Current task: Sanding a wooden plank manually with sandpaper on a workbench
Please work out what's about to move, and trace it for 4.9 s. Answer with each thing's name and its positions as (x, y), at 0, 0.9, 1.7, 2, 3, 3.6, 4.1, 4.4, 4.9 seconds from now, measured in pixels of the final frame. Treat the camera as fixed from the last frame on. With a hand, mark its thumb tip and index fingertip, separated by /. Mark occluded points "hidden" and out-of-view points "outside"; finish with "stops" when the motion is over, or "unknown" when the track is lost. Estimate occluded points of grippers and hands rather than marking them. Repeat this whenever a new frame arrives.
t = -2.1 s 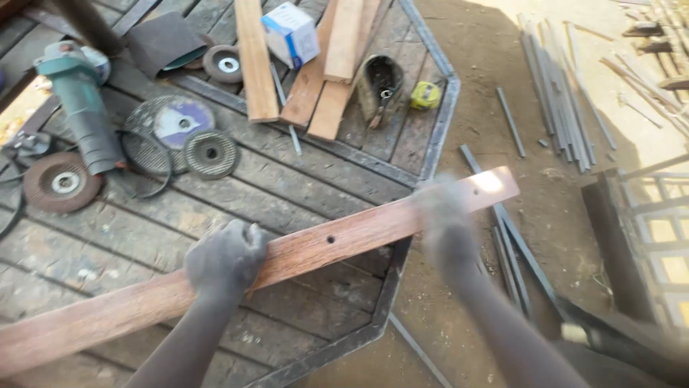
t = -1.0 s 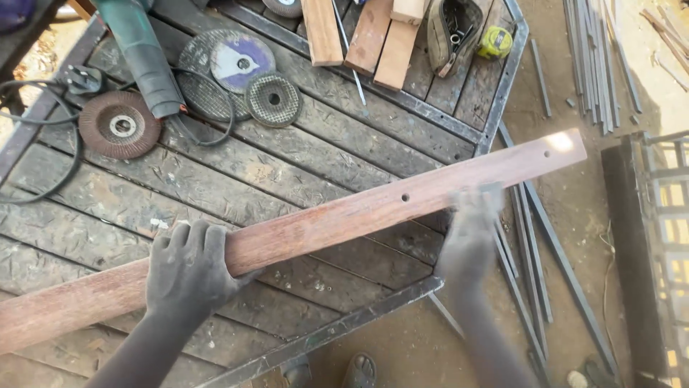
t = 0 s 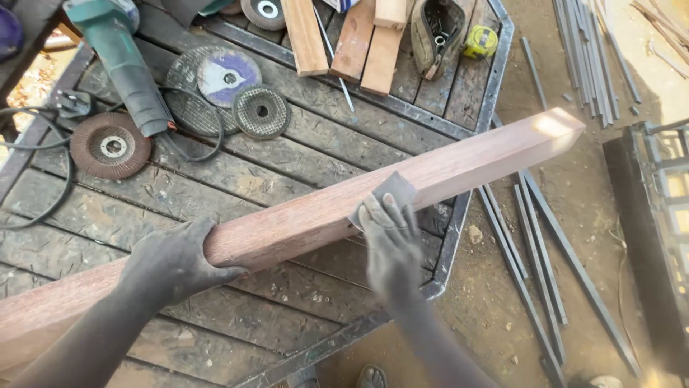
long reddish wooden plank with holes: (289, 228) (315, 234) (227, 265) (244, 259) (249, 258) (250, 257) (227, 268) stops
grey piece of sandpaper: (388, 196) (402, 202) (254, 252) (455, 165) (320, 239) (383, 205) (265, 239) (324, 214) (402, 197)
left hand: (240, 279)/(209, 239) (331, 259)/(288, 233) (122, 274)/(119, 299) (117, 279)/(121, 287) (112, 282)/(114, 296) (111, 281)/(109, 303) (109, 285)/(104, 297) (112, 284)/(109, 298) (129, 273)/(115, 295)
right hand: (364, 229)/(360, 214) (379, 223)/(370, 208) (245, 275)/(223, 275) (444, 175)/(432, 163) (301, 265)/(290, 262) (376, 221)/(368, 227) (245, 272)/(234, 270) (318, 233)/(312, 250) (392, 211)/(379, 204)

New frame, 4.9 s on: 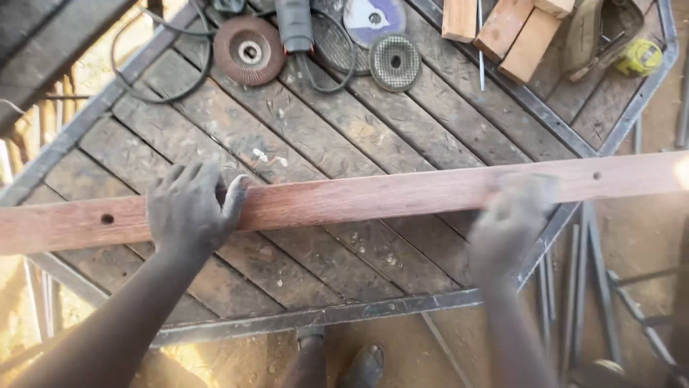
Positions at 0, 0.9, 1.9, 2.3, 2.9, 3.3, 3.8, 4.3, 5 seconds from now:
long reddish wooden plank with holes: (323, 202) (439, 171) (397, 181) (392, 184) (392, 181) (395, 179) (389, 181) (378, 188) (305, 213)
grey piece of sandpaper: (527, 189) (470, 172) (447, 172) (539, 166) (559, 155) (533, 167) (479, 176) (487, 149) (407, 181)
left hand: (243, 179)/(220, 196) (405, 217)/(368, 181) (207, 211)/(194, 226) (204, 214)/(194, 234) (199, 214)/(189, 233) (197, 214)/(190, 233) (195, 216)/(187, 236) (204, 216)/(191, 235) (172, 227)/(167, 239)
right hand: (510, 200)/(497, 189) (447, 199)/(432, 184) (432, 189)/(417, 171) (530, 178)/(514, 158) (539, 170)/(542, 150) (517, 180)/(516, 163) (454, 194)/(457, 176) (480, 165)/(469, 147) (390, 191)/(390, 171)

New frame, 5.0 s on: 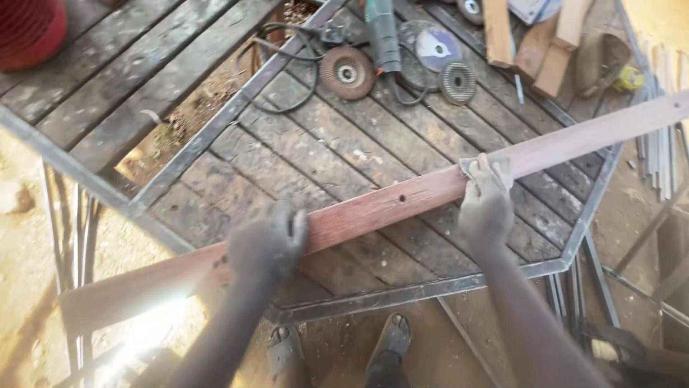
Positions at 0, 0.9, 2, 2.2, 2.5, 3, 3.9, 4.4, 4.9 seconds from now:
long reddish wooden plank with holes: (415, 195) (413, 197) (401, 198) (404, 198) (405, 199) (404, 199) (400, 200) (367, 211) (377, 211)
grey piece of sandpaper: (487, 170) (370, 224) (438, 203) (323, 235) (480, 182) (459, 204) (429, 188) (266, 245) (176, 273)
left hand: (301, 211)/(288, 225) (198, 233)/(200, 245) (192, 236)/(195, 244) (199, 233)/(198, 249) (201, 231)/(201, 247) (199, 233)/(197, 246) (206, 235)/(197, 245) (202, 243)/(198, 250) (98, 264)/(118, 270)
right hand: (471, 179)/(471, 163) (348, 246)/(339, 246) (427, 216)/(421, 204) (307, 262)/(289, 258) (470, 194)/(464, 178) (446, 220)/(441, 203) (408, 204)/(407, 196) (254, 278)/(238, 269) (172, 294)/(158, 280)

